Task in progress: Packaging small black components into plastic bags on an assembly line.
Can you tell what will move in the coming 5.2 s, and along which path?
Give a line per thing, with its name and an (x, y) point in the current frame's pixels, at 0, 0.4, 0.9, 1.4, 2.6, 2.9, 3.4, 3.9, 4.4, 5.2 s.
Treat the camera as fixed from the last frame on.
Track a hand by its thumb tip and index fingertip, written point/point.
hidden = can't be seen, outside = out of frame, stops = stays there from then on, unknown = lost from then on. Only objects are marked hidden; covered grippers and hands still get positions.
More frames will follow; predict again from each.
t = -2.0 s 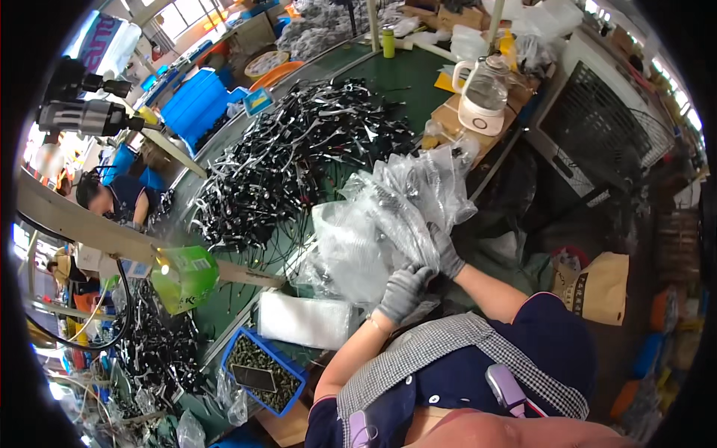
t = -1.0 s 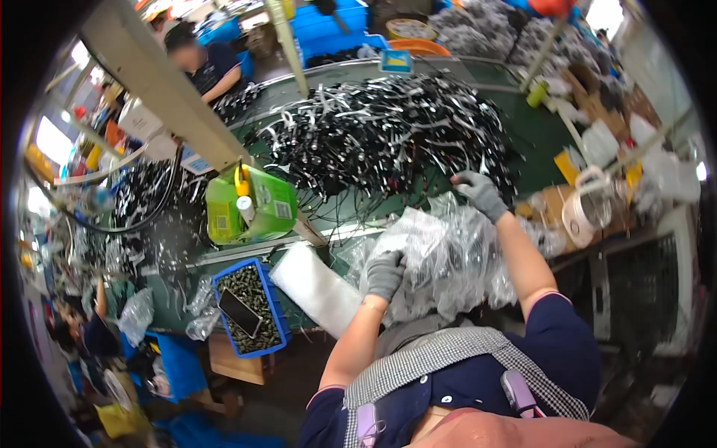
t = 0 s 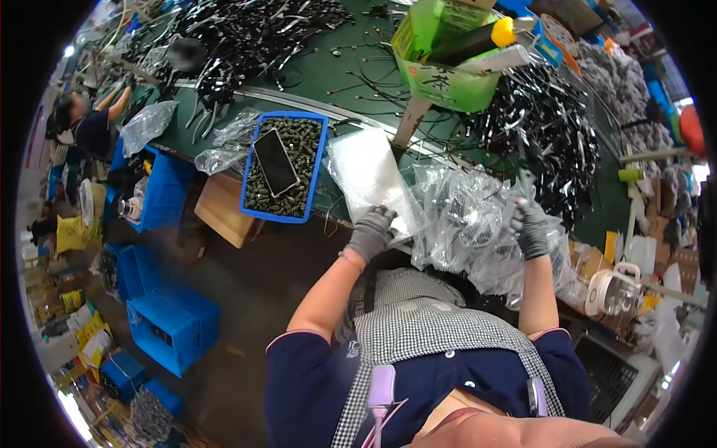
black brake lever with cable: (522, 202) (416, 224) (386, 227) (449, 204) hidden hidden hidden hidden hidden hidden
clear bubble bag: (375, 185) (375, 185) (376, 192) (446, 191) hidden hidden hidden hidden hidden hidden
green woven sack: (501, 372) (501, 372) (501, 372) (501, 372) (446, 339) (458, 344) (471, 322) stops
left hand: (388, 223)/(385, 212) (393, 201)/(392, 200) (380, 209)/(384, 208) (414, 238)/(426, 240) (394, 271)/(407, 263) (378, 259)/(388, 250) (492, 276)/(504, 266) (513, 280)/(529, 273) (516, 272)/(530, 267) (512, 281)/(533, 271)
right hand: (522, 199)/(517, 203) (444, 260)/(444, 260) (415, 256)/(420, 250) (452, 266)/(441, 261) (411, 349)/(411, 350) (447, 322)/(446, 320) (608, 325)/(607, 325) unknown

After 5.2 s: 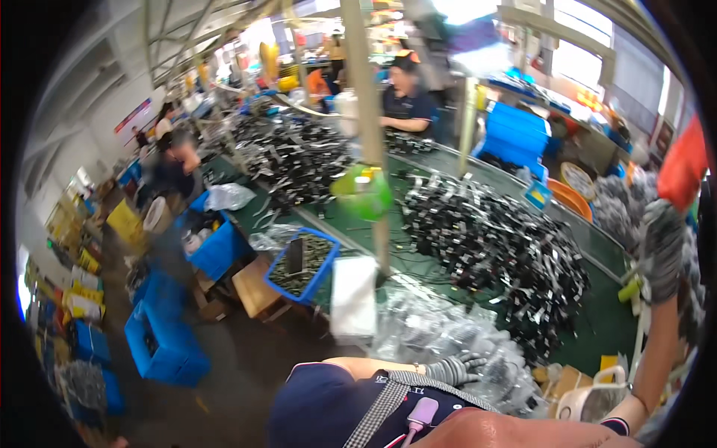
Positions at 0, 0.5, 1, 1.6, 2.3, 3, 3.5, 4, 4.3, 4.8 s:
gray work glove: hidden hidden hidden hidden hidden (213, 282) (268, 273) (302, 239) stops
gray work glove: hidden hidden hidden hidden hidden hidden hidden hidden (241, 209) (259, 194)
left hand: (458, 386)/(481, 377) (285, 331)/(287, 322) (283, 321)/(285, 312) (352, 171)/(357, 166) (309, 238)/(315, 232) (213, 265)/(211, 268) (268, 252)/(268, 258) (285, 239)/(293, 244) (262, 228)/(280, 233) (275, 253)/(277, 249)
right hand: (655, 249)/(663, 229) (337, 217)/(334, 206) (382, 117)/(387, 113) (378, 117)/(387, 97) (303, 240)/(310, 230) (205, 286)/(207, 281) (268, 270)/(266, 274) (294, 251)/(298, 254) (311, 224)/(312, 234) (315, 218)/(318, 218)

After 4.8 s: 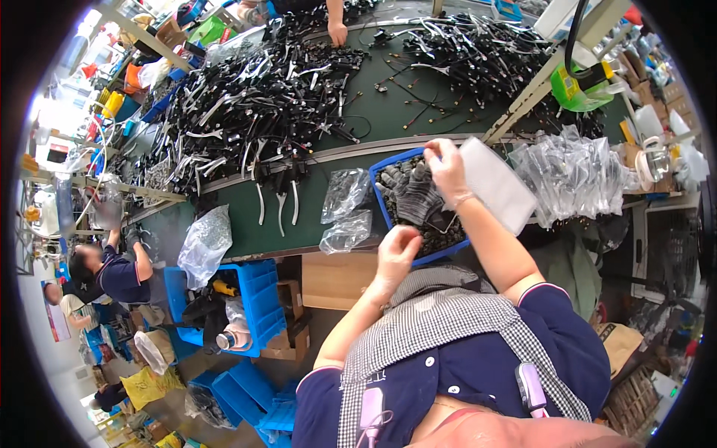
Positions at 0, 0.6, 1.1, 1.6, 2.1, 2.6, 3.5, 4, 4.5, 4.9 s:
clear disposable glove: hidden hidden hidden (434, 241) (447, 228) (449, 236) (462, 225) (468, 208) (466, 208) (450, 211)
left hand: (417, 241)/(413, 235) (419, 210)/(408, 207) (388, 230)/(379, 226) (422, 224)/(429, 225) (436, 236)/(435, 216) (438, 219)/(441, 217) (443, 225)/(442, 224) (460, 230)/(458, 221) (423, 215)/(421, 218) (375, 206)/(377, 207)
right hand: (426, 151)/(425, 149) (401, 179)/(397, 176) (394, 237)/(371, 220) (458, 256)/(421, 261) (449, 225)/(435, 226) (455, 225)/(443, 230) (496, 241)/(471, 251) (526, 192)/(466, 172) (500, 205)/(450, 181) (496, 212)/(449, 190)

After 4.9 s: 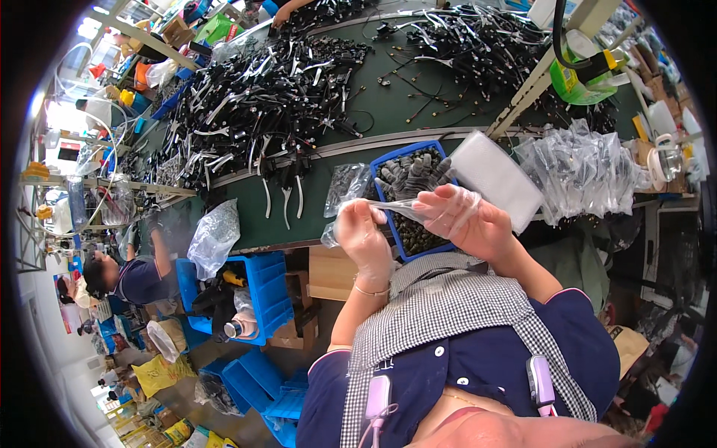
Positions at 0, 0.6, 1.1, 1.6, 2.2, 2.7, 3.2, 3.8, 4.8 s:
clear disposable glove: (439, 209) (456, 210) (442, 216) (427, 228) (417, 216) hidden hidden hidden hidden
clear disposable glove: hidden hidden hidden hidden hidden hidden hidden (434, 220) (414, 217)
left hand: (366, 203)/(369, 204) (428, 219)/(423, 207) (382, 203)/(379, 203) (384, 202)/(385, 206) (379, 154)/(370, 151) (424, 194)/(423, 185) (476, 214)/(492, 188) (422, 197)/(437, 232) (365, 210)/(402, 202)
right hand: (484, 212)/(437, 188) (495, 217)/(448, 182) (478, 233)/(437, 197) (460, 243)/(422, 213) (477, 203)/(477, 195) (424, 209)/(430, 203) (495, 206)/(499, 202) (453, 201)/(446, 210) (432, 209)/(429, 216)

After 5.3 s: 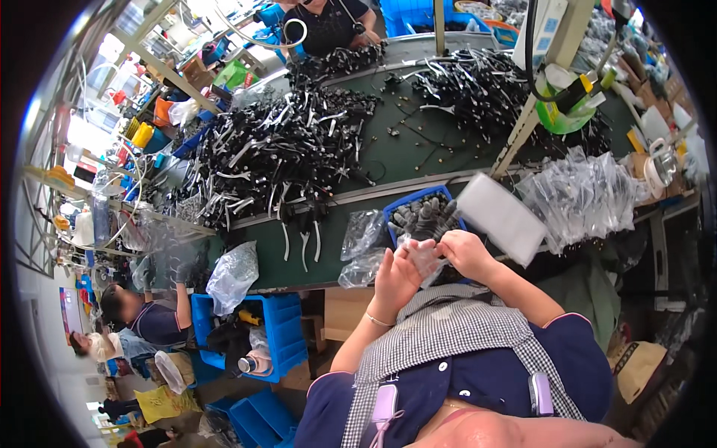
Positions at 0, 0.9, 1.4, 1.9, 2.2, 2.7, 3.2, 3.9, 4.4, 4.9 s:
gray work glove: (428, 216) (428, 216) (428, 216) (428, 216) (428, 216) (432, 213) (426, 177) (432, 195) (442, 201) (442, 201)
clear disposable glove: (423, 258) (420, 258) (411, 266) (421, 263) (414, 247) (436, 231) (433, 203) (432, 209) (437, 211) (437, 211)
left hand: (386, 248)/(415, 244) (379, 247)/(412, 241) (384, 265)/(413, 258) (418, 281)/(415, 268) (414, 260)/(413, 255) (429, 234)/(420, 222) (411, 231)/(401, 221) (414, 314)/(414, 312) (419, 321)/(418, 317) (421, 314)/(421, 308)
right hand: (439, 248)/(444, 248) (447, 232)/(457, 236) (440, 255)/(448, 256) (446, 252)/(453, 254) (458, 236)/(462, 234) (444, 241)/(450, 234) (439, 192)/(439, 181) (459, 222)/(450, 204) (601, 157)/(620, 137) (612, 104)/(632, 84)

